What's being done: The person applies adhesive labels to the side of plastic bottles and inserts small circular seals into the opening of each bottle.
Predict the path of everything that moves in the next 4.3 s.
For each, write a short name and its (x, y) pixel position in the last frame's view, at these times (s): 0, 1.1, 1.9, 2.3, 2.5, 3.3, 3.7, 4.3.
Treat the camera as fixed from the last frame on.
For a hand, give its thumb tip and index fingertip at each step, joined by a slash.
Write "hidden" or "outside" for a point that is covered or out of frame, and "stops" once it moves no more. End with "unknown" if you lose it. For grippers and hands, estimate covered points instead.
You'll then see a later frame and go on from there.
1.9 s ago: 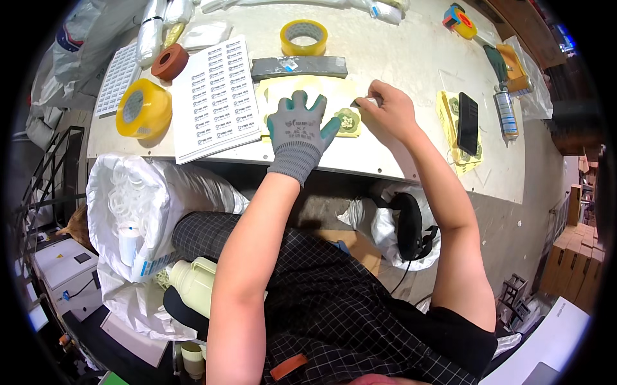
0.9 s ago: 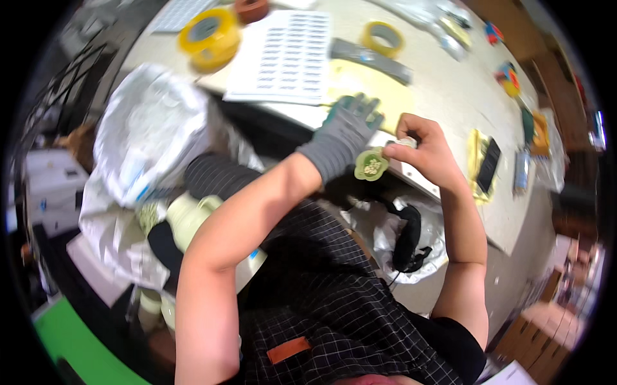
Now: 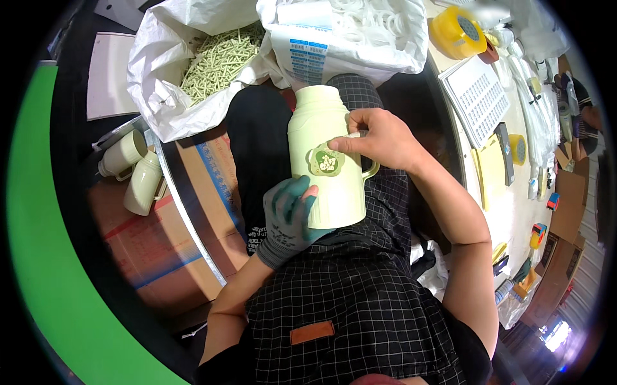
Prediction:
pale green plastic jug: (326, 159) (440, 147) (564, 163) stops
small tape-wrapped knife: (353, 136) (478, 191) (508, 204) (506, 212) stops
green flower-shaped sticker: (326, 161) (427, 106) hidden hidden hidden hidden hidden hidden
yellow sticker backing sheet: (490, 171) (490, 171) (490, 171) (485, 170) (424, 166) hidden hidden hidden
left hand: (337, 220)/(314, 183) (405, 216)/(418, 172) (372, 214)/(387, 193) (365, 212)/(382, 193) (366, 215)/(377, 194) (360, 179)/(356, 145) (202, 154)/(186, 149) (220, 156)/(202, 139)
right hand: (332, 148)/(363, 143) (454, 172)/(458, 168) (501, 194)/(511, 203) (475, 188)/(487, 182) (431, 192)/(434, 182) (401, 161)/(398, 154) (373, 142)/(387, 119) (358, 139)/(373, 118)

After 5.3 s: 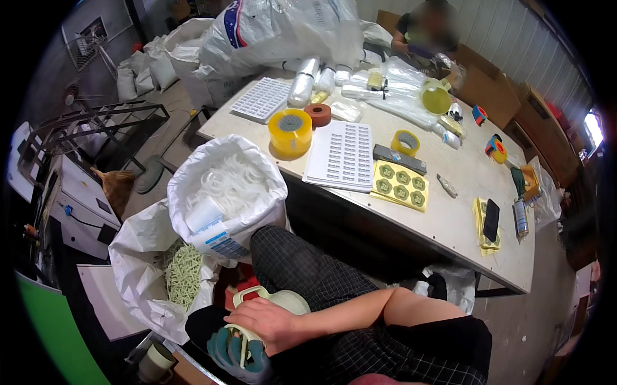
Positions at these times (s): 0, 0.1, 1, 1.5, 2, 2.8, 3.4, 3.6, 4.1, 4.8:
pale green plastic jug: (275, 310) (274, 310) (192, 290) (296, 309) (273, 311) (247, 303) (245, 307) (246, 308) (249, 304) (336, 283)
translucent white seal ring: hidden hidden hidden hidden (223, 220) (240, 303) (242, 306) (242, 309) (246, 305) hidden
left hand: (249, 342)/(227, 331) (253, 342)/(236, 334) (189, 304)/(141, 322) (291, 319)/(240, 307) (277, 315)/(229, 306) (261, 313)/(242, 310) (241, 313)/(229, 313) (240, 318)/(233, 320) (244, 310)/(235, 311) (322, 321)/(303, 302)
right hand: (255, 346)/(227, 318) (256, 347)/(228, 318) (184, 319)/(154, 298) (250, 225)/(250, 220) (227, 224)/(225, 218) (273, 328)/(259, 310) (267, 331)/(263, 313) (267, 334)/(261, 317) (269, 330)/(265, 313) (358, 254)/(351, 261)

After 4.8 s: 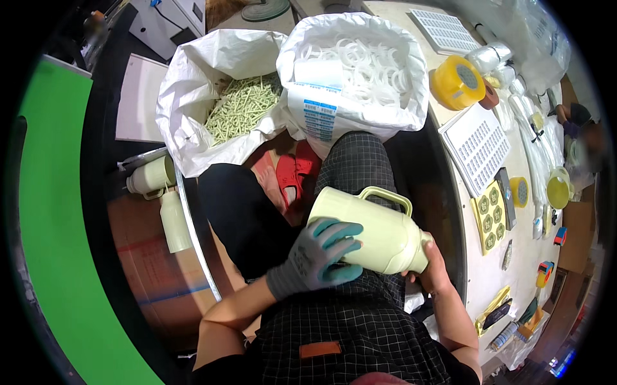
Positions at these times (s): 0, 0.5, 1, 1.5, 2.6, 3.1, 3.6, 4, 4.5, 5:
pale green plastic jug: (371, 231) (416, 174) (387, 183) (384, 182) (367, 196) (347, 213) (314, 204) (325, 199) (327, 190) (327, 190)
small tape-wrapped knife: (507, 255) (507, 255) (507, 255) (507, 255) (507, 255) (507, 255) (507, 255) (504, 249) (495, 149) (489, 136)
small blue barcode label: hidden hidden hidden (310, 162) (337, 169) hidden hidden hidden hidden hidden
left hand: (353, 269)/(357, 239) (312, 141)/(306, 134) (292, 160)/(286, 141) (300, 167)/(295, 159) (329, 168)/(321, 162) (300, 203)/(304, 189) (320, 207)/(297, 166) (339, 187)/(343, 150) (450, 192)/(464, 161) (447, 194)/(460, 162)
right hand: (428, 239)/(410, 233) (407, 239)/(454, 209) (386, 242)/(429, 210) (385, 243)/(425, 209) (371, 251)/(400, 233) (375, 262)/(405, 203) (434, 185)/(442, 171) (499, 252)/(504, 246) (485, 146)/(488, 144) (482, 135)/(483, 132)

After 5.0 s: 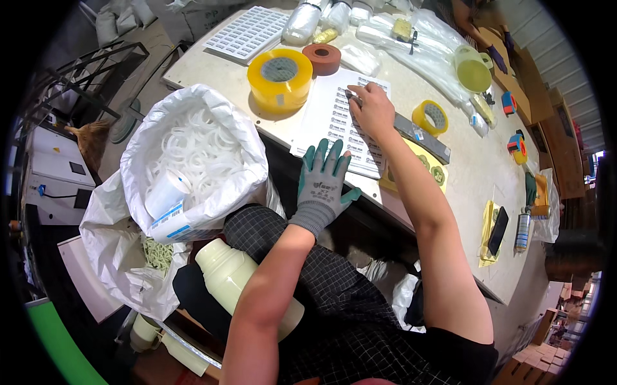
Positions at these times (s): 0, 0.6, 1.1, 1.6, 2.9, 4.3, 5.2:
pale green plastic jug: (241, 284) (241, 284) (244, 296) (241, 298) (252, 319) (252, 319) (250, 305)
small tape-wrapped knife: (355, 98) (288, 221) (261, 294) (257, 294) (418, 166) (357, 227) (259, 262)
green flower-shaped sticker: (394, 169) (394, 169) (394, 169) (394, 169) (394, 169) (336, 254) (256, 302)
small brand logo label: (342, 92) (279, 210) (246, 293) (244, 293) hidden hidden hidden
left hand: (356, 190)/(346, 149) (349, 305)/(342, 282) (272, 318)/(254, 316) (275, 315)/(255, 309) (235, 246)/(219, 224) (353, 296)/(351, 259) (280, 327)/(256, 317)
right hand: (351, 100)/(351, 95) (299, 225)/(286, 213) (271, 290)/(246, 295) (270, 295)/(245, 295) (414, 166)/(416, 164) (339, 237)/(356, 227) (254, 272)/(266, 252)

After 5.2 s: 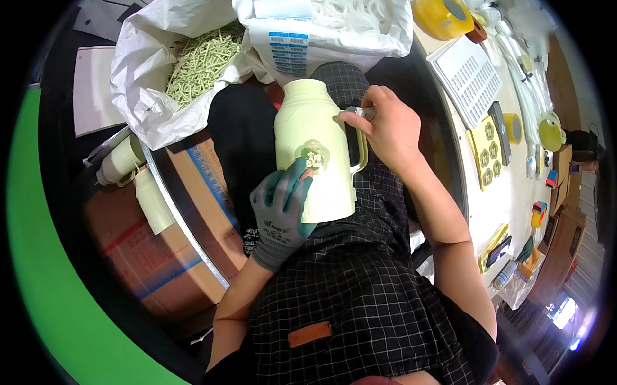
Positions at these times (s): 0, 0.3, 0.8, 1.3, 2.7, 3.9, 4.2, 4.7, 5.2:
pale green plastic jug: (314, 152) (315, 152) (312, 147) (399, 108) (515, 36) stops
pale green plastic jug: (121, 161) (121, 161) (121, 161) (121, 161) (121, 161) (121, 186) (110, 166) (278, 164) (260, 186)
small tape-wrapped knife: (361, 113) (376, 145) (354, 209) (490, 170) (494, 210) stops
green flower-shaped sticker: (312, 157) (306, 154) (281, 143) (426, 68) hidden hidden hidden hidden hidden
left hand: (315, 201)/(307, 171) (310, 194)/(301, 166) (294, 187)/(276, 157) (283, 183)/(271, 155) (323, 158)/(319, 144) (127, 204)/(122, 202) (127, 204)/(108, 202) (239, 183)/(215, 152) (298, 204)/(281, 181)
right hand: (339, 122)/(365, 111) (353, 148)/(370, 137) (344, 204)/(345, 180) (464, 149)/(470, 139) (354, 155)/(352, 127) (350, 161)/(348, 142) (278, 156)/(269, 121) (289, 184)/(306, 99) (280, 209)/(272, 147)

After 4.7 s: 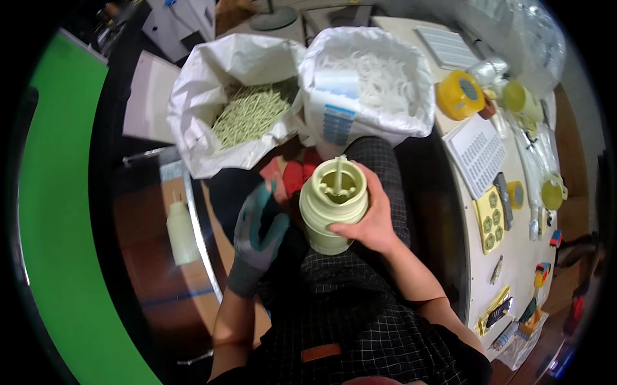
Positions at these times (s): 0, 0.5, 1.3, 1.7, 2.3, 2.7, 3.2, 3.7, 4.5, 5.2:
pale green plastic jug: (334, 204) (315, 218) (254, 132) (350, 207) (353, 219) (351, 207) (349, 206) (350, 208) (390, 223) (411, 189)
translucent white seal ring: hidden hidden hidden (389, 77) (330, 182) (321, 183) (333, 206) (335, 214) hidden hidden
left hand: (283, 220)/(271, 189) (331, 246)/(322, 225) (280, 177)/(214, 150) (359, 244)/(339, 191) (321, 212)/(313, 195) (305, 202)/(303, 177) (324, 196)/(323, 187) (324, 203)/(326, 196) (369, 246)/(365, 213) (320, 182)/(309, 163)
right hand: (328, 227)/(351, 164) (313, 250)/(321, 195) (331, 144)/(340, 119) (375, 91)/(379, 88) (331, 221)/(342, 198) (311, 225)/(318, 204) (331, 240)/(348, 223) (337, 245)/(347, 225) (434, 244)/(416, 237) (404, 246)/(440, 217)

